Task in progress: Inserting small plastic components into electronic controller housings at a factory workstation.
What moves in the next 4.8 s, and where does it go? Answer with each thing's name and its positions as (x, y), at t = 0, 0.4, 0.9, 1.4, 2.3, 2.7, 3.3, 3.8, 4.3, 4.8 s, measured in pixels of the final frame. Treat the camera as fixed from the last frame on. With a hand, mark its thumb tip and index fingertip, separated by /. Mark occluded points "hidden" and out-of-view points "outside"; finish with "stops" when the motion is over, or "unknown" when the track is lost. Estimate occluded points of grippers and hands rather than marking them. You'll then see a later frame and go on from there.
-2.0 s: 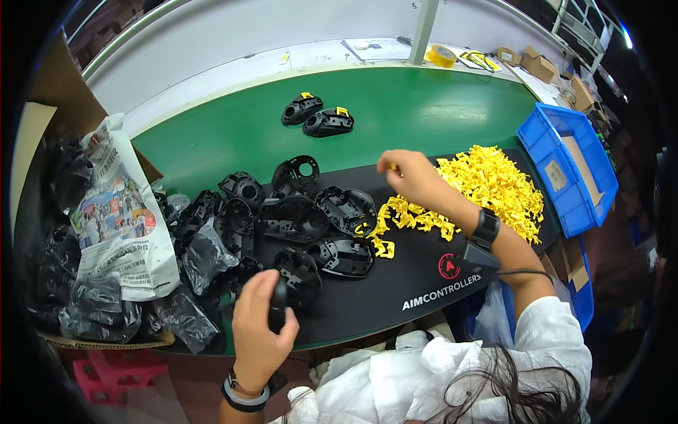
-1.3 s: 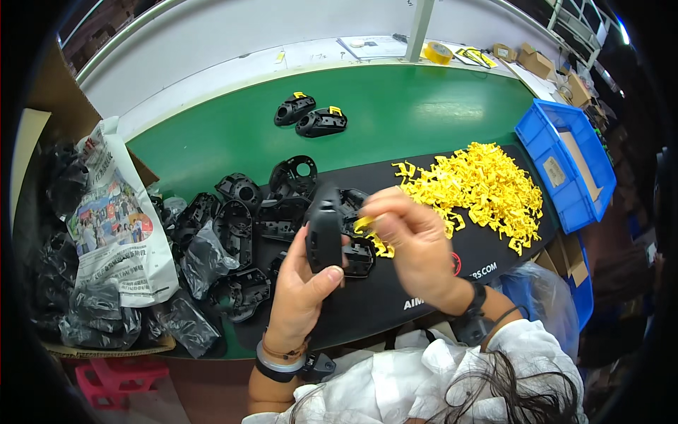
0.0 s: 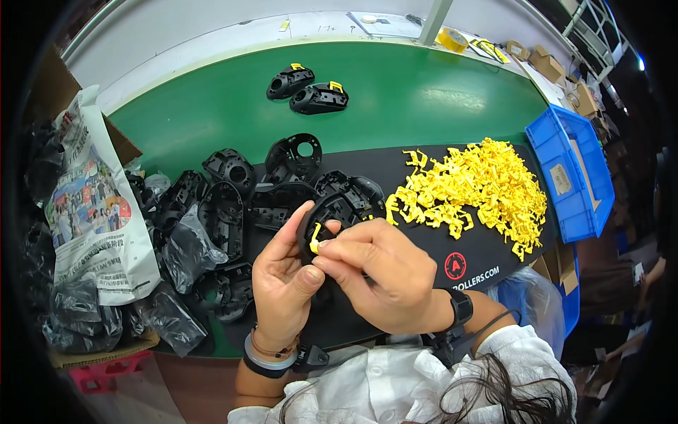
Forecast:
black plastic housing: (328, 225) (331, 228) (353, 246) (326, 121) stops
black plastic housing: (310, 284) (310, 284) (310, 284) (310, 284) (331, 251) (360, 247) (364, 258) (365, 223) (359, 106) (359, 106)
black plastic housing: (362, 261) (362, 261) (362, 261) (362, 261) (362, 261) hidden hidden hidden (354, 251) (375, 273)
small yellow plastic clip: (316, 240) (323, 245) (335, 251) (315, 99) stops
small yellow plastic clip: hidden hidden hidden hidden hidden (419, 227) (378, 258) (380, 186) (362, 83) (362, 83)
left hand: (320, 270)/(306, 203) (330, 269)/(309, 204) (334, 254)/(332, 218) (335, 294)/(319, 247) (338, 285)/(325, 216) (342, 277)/(352, 219) (349, 276)/(342, 216) (360, 256)/(316, 204) (360, 307)/(375, 266) (373, 309)/(367, 253)
right hand: (323, 260)/(327, 246) (322, 265)/(324, 246) (342, 232)/(335, 214) (364, 76)/(374, 73) (379, 211)/(366, 197) (400, 217)/(397, 200) (385, 244)/(343, 227) (383, 173)/(377, 169) (363, 86)/(368, 78) (410, 261)/(412, 240)

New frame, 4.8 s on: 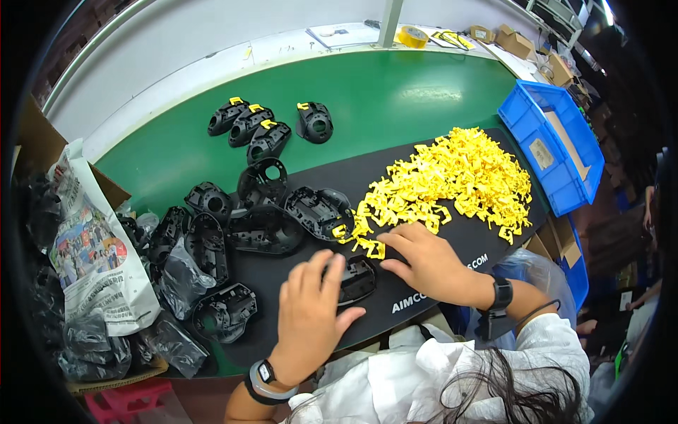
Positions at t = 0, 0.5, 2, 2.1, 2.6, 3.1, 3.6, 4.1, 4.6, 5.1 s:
black plastic housing: (350, 280) (344, 281) (320, 245) (320, 259) (351, 179) (282, 146) stops
black plastic housing: (265, 230) (265, 230) (265, 230) (265, 230) (265, 230) (263, 226) (268, 248) (334, 260) (281, 300) (301, 283)
small yellow plastic clip: (374, 250) (404, 242) (309, 252) (315, 256) (352, 143) (287, 128) stops
small yellow plastic clip: hidden (362, 246) (362, 246) (362, 246) (362, 246) (362, 246) (384, 249) (321, 225) (282, 284) (304, 292)
left hand: (357, 314)/(339, 261) (353, 293)/(330, 265) (329, 280)/(304, 237) (326, 272)/(312, 241) (328, 261)/(301, 230) (277, 266)/(278, 232) (262, 265)/(259, 259) (311, 240)/(322, 217) (284, 303)/(234, 274) (322, 299)/(284, 263)
right hand: (387, 263)/(385, 242) (408, 252)/(396, 234) (321, 275)/(337, 270) (342, 252)/(344, 240) (361, 133)/(362, 147) (334, 154)/(332, 151) (385, 252)/(385, 242) (331, 220)/(323, 214) (336, 272)/(333, 265) (328, 272)/(315, 252)

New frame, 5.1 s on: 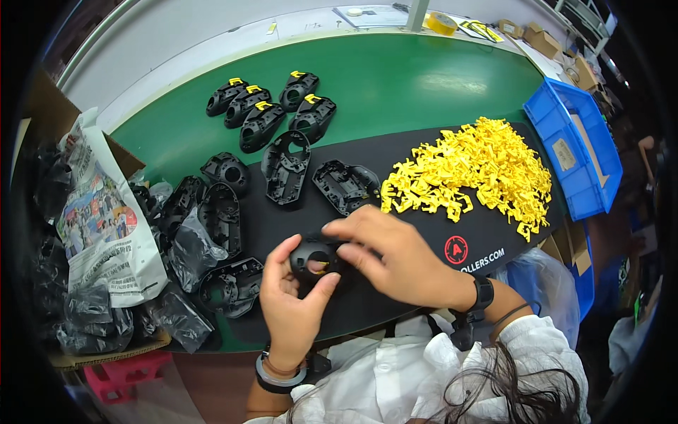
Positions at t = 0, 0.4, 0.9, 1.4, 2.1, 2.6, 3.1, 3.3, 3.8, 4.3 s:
black plastic housing: (317, 260) (301, 326) (289, 296) (335, 277) (366, 110) (320, 91) stops
black plastic housing: (286, 167) (286, 167) (286, 167) (286, 167) (286, 167) (279, 169) (278, 199) (286, 210) (305, 202) (333, 223)
black plastic housing: (347, 188) (347, 188) (347, 188) (347, 188) (347, 188) (347, 188) (347, 188) (347, 188) (342, 186) (325, 186)
small yellow plastic clip: (317, 267) (317, 267) (348, 264) (320, 267) (370, 85) (317, 74) stops
left hand: (336, 279)/(301, 238) (316, 349)/(275, 299) (306, 307)/(278, 268) (335, 281)/(321, 244) (355, 239)/(335, 201) (309, 205)/(301, 177) (289, 183)/(280, 181) (243, 217)/(253, 186) (267, 228)/(278, 194) (302, 213)/(327, 199)
right hand: (346, 251)/(334, 229) (348, 263)/(335, 251) (361, 264)/(353, 250) (348, 255)/(321, 248) (382, 78)/(379, 88) (369, 160)/(364, 150) (399, 209)/(388, 184) (355, 236)/(350, 203) (370, 198)/(363, 183) (388, 186)/(380, 176)

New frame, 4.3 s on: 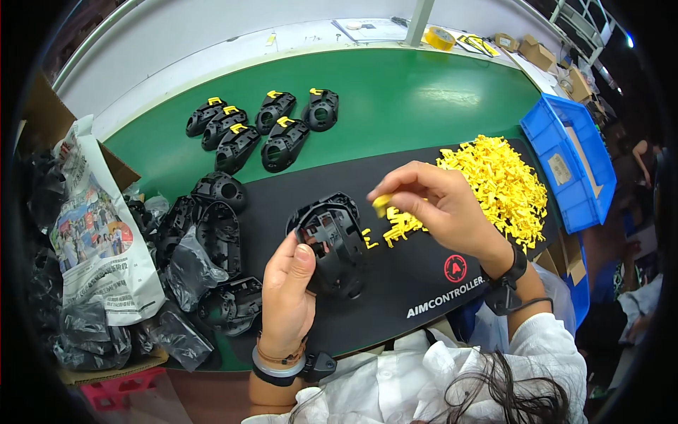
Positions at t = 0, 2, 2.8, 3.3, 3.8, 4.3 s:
black plastic housing: (334, 254) (348, 137) (338, 140) stops
black plastic housing: (323, 210) (339, 216) (342, 269) (377, 277) (386, 273) (373, 106)
small yellow plastic clip: (381, 202) (348, 109) (339, 117) stops
small yellow plastic clip: (369, 240) (369, 240) (407, 223) (374, 252) (380, 263) (381, 81)
left hand: (300, 239)/(324, 223) (358, 265)/(349, 220) (323, 258)/(315, 242) (360, 264)/(362, 239) (370, 275)/(365, 247) (365, 254)/(337, 210)
right hand: (387, 210)/(379, 199) (355, 104)/(353, 116) (409, 227)/(405, 217) (361, 251)/(353, 239) (385, 267)/(374, 238) (389, 78)/(382, 87)

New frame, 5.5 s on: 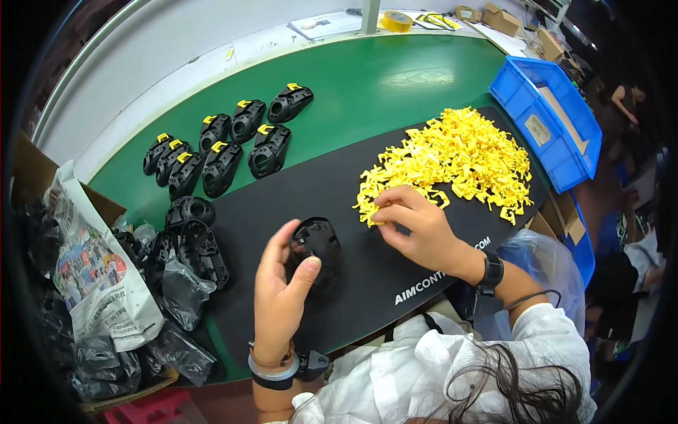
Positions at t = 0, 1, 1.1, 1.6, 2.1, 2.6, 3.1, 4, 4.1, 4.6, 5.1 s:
black plastic housing: (314, 254) (328, 256) (331, 263) (332, 261) (310, 142) (280, 128) stops
black plastic housing: (201, 252) (201, 252) (201, 252) (201, 252) (201, 252) (225, 252) (292, 260) (323, 262) (322, 263) (320, 258) (326, 269)
small yellow plastic clip: (374, 218) (329, 259) (321, 266) (317, 259) (305, 113) (281, 108) stops
small yellow plastic clip: hidden hidden hidden hidden hidden hidden hidden (331, 235) (325, 250) (301, 256) (310, 263)
left hand: (319, 258)/(299, 223) (340, 277)/(327, 233) (337, 277)/(325, 236) (333, 269)/(329, 241) (331, 246)/(300, 212) (249, 286)/(235, 273) (282, 309)/(274, 254) (311, 259)/(325, 237) (316, 267)/(324, 236) (320, 260)/(320, 242) (324, 257)/(330, 256)
right hand: (380, 228)/(374, 221) (344, 261)/(337, 252) (334, 264)/(324, 253) (332, 252)/(330, 238) (313, 104)/(316, 114) (368, 190)/(363, 170) (387, 217)/(379, 208) (324, 234)/(310, 220) (322, 239)/(308, 231) (326, 230)/(305, 213) (323, 246)/(320, 236)

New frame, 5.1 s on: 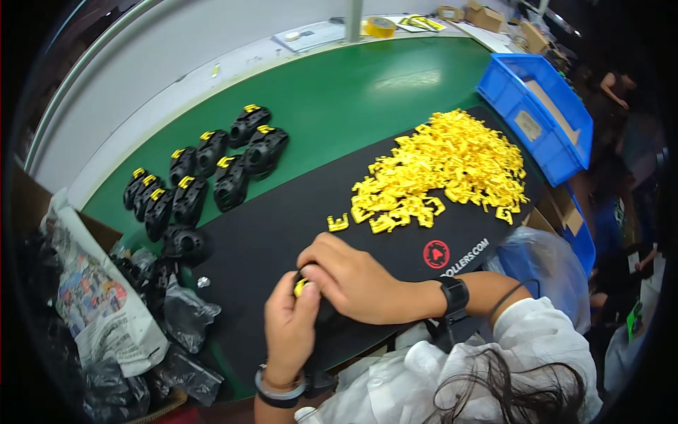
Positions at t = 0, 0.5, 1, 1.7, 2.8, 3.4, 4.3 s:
black plastic housing: (316, 291) (295, 128) (284, 119) stops
black plastic housing: (185, 244) (185, 244) (187, 253) (268, 275) (310, 295) (335, 294) (338, 292)
small yellow plastic clip: (301, 286) (289, 105) (269, 110) stops
small yellow plastic clip: (338, 223) (338, 223) (335, 229) (379, 249) (360, 261) (315, 280) (326, 290)
left hand: (311, 283)/(317, 280) (322, 278)/(296, 247) (196, 265)/(193, 230) (278, 304)/(258, 252) (335, 311)/(290, 274) (329, 289)/(322, 258) (323, 301)/(317, 265)
right hand: (309, 272)/(306, 262) (293, 85)/(299, 93) (345, 230)/(337, 223) (376, 255)/(373, 242) (370, 260)/(362, 249) (335, 277)/(305, 266) (330, 276)/(313, 263)

